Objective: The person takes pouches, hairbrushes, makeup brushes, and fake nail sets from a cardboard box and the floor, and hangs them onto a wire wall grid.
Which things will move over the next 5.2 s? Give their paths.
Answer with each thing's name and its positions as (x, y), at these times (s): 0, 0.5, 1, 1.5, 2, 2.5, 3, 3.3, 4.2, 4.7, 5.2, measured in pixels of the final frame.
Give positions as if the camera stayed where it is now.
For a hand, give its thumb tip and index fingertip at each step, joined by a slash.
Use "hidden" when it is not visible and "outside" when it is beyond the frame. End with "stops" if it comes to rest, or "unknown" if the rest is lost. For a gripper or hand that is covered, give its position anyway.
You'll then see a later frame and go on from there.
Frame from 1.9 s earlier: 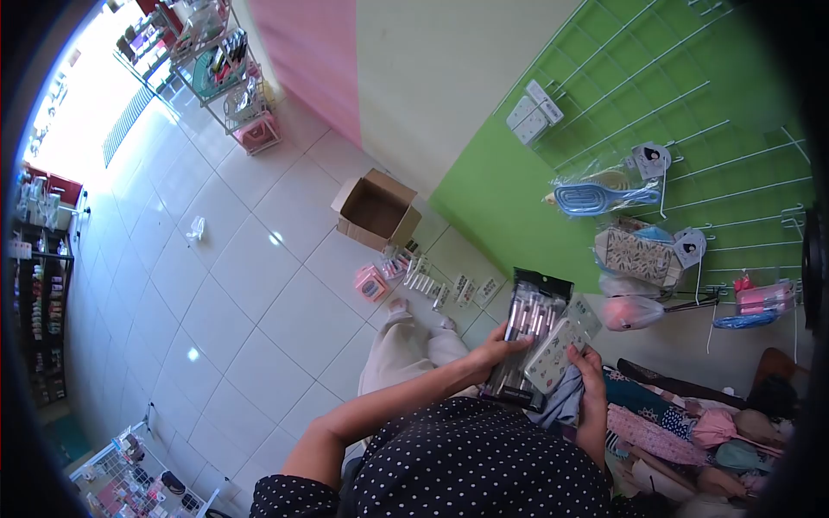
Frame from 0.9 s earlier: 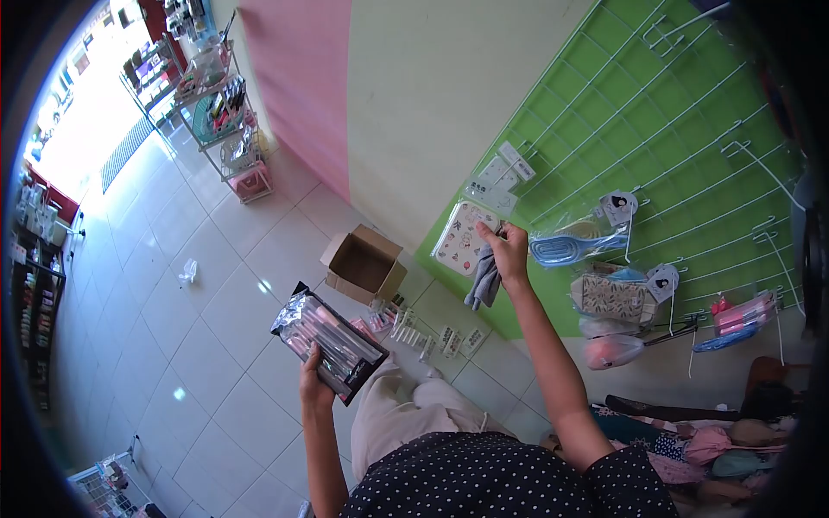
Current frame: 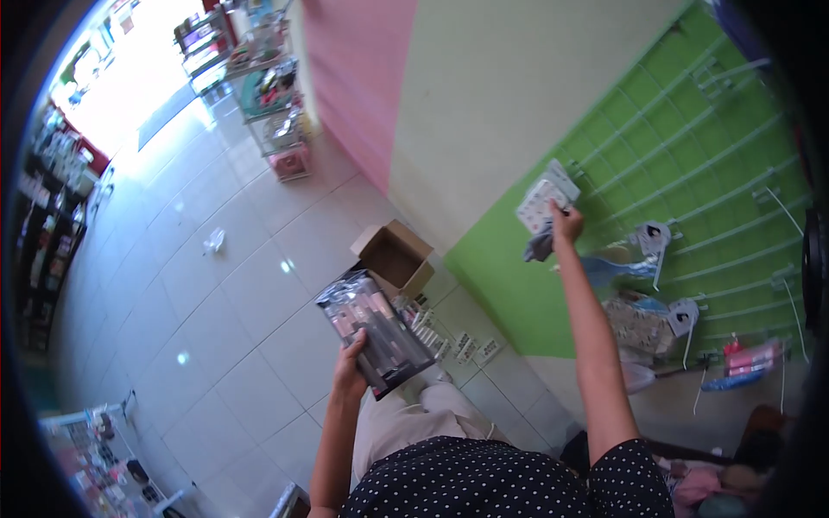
black makeup brush pack: (374, 333) (412, 330) (495, 273) (523, 218) (543, 190) (540, 191) (550, 197) stops
white patterned nail pack: (541, 205) (557, 181) (557, 181) (557, 181) (557, 181) (557, 181) (557, 181) (557, 181) hidden hidden hidden
gray cloth: (539, 243) (488, 333) (497, 316) (514, 257) (535, 229) (538, 233) (535, 257) (519, 304) hidden hidden (488, 419)
pink box of pale fake nails: (375, 329) (375, 329) (375, 329) (375, 329) (375, 329) (375, 329) (375, 329) (375, 329) (375, 329) (373, 325) (397, 333)
left hand: (360, 330)/(368, 325) (406, 343)/(404, 329) (491, 241)/(488, 240) (523, 184)/(517, 190) (525, 179)/(519, 167) (527, 205)/(515, 176) (518, 226)/(508, 199) (523, 302)/(518, 291) (383, 333)/(361, 337) (388, 329)/(359, 329) (384, 344)/(397, 336)
right hand: (548, 200)/(556, 208) (490, 282)/(494, 271) (510, 268)/(510, 278) (541, 214)/(537, 230) (562, 194)/(558, 203) (564, 196)/(558, 207) (559, 227)/(561, 227) (531, 283)/(526, 286) (483, 441)/(487, 442) (488, 439)/(489, 441) (495, 403)/(491, 406)

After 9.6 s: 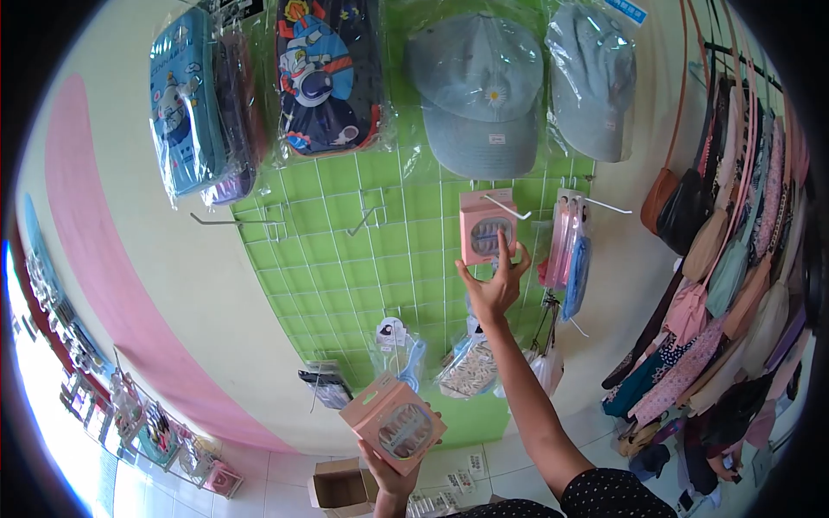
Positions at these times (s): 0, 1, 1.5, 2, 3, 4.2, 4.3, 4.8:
gray cloth: (475, 304) (552, 363) (522, 304) (529, 383) (510, 506) (415, 496) (419, 495) (383, 475)
pink box of pale fake nails: (488, 229) (478, 207) stops
pink box of rose fake nails: (396, 426) (518, 278) (491, 236) (486, 222) stops
pink box of gray fake nails: outside outside outside outside outside outside outside (350, 470)
left hand: (354, 439)/(393, 403) (458, 248)/(521, 249) (475, 222)/(482, 238) (443, 399)/(434, 401) outside outside (402, 517)/outside (352, 486)/(327, 463)
right hand: (465, 266)/(505, 233) (528, 316)/(566, 259) (511, 252)/(527, 227) (511, 359)/(514, 341) (494, 513)/(496, 506) outside/(422, 508) outside (382, 450)/(370, 418)

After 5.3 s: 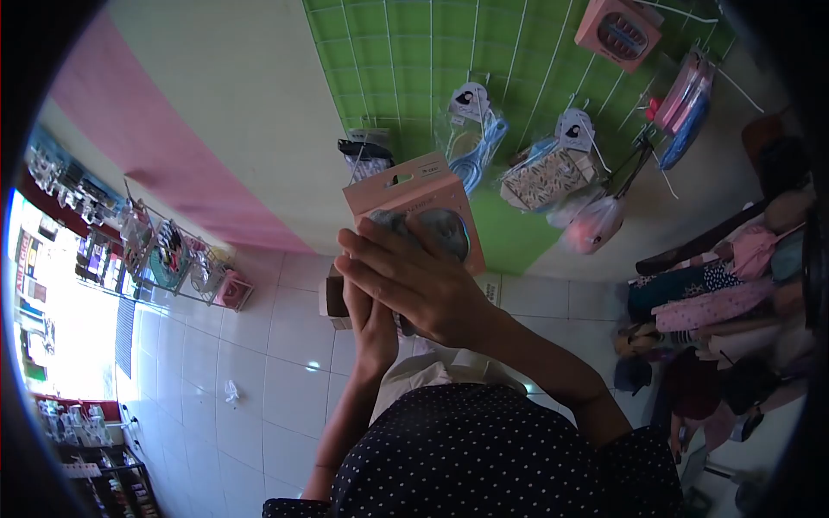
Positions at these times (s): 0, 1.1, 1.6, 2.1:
gray cloth: (414, 240) (709, 191) (727, 203) (720, 178)
pink box of gray fake nails: (421, 223) (707, 80) (701, 84) (682, 68)
left hand: (370, 270)/(354, 237) (698, 44)/(680, 5) (709, 49)/(682, 7) (686, 37)/(663, 3)
right hand: (387, 285)/(353, 249) (749, 131)/(764, 109) (745, 129)/(761, 101) (731, 104)/(743, 78)

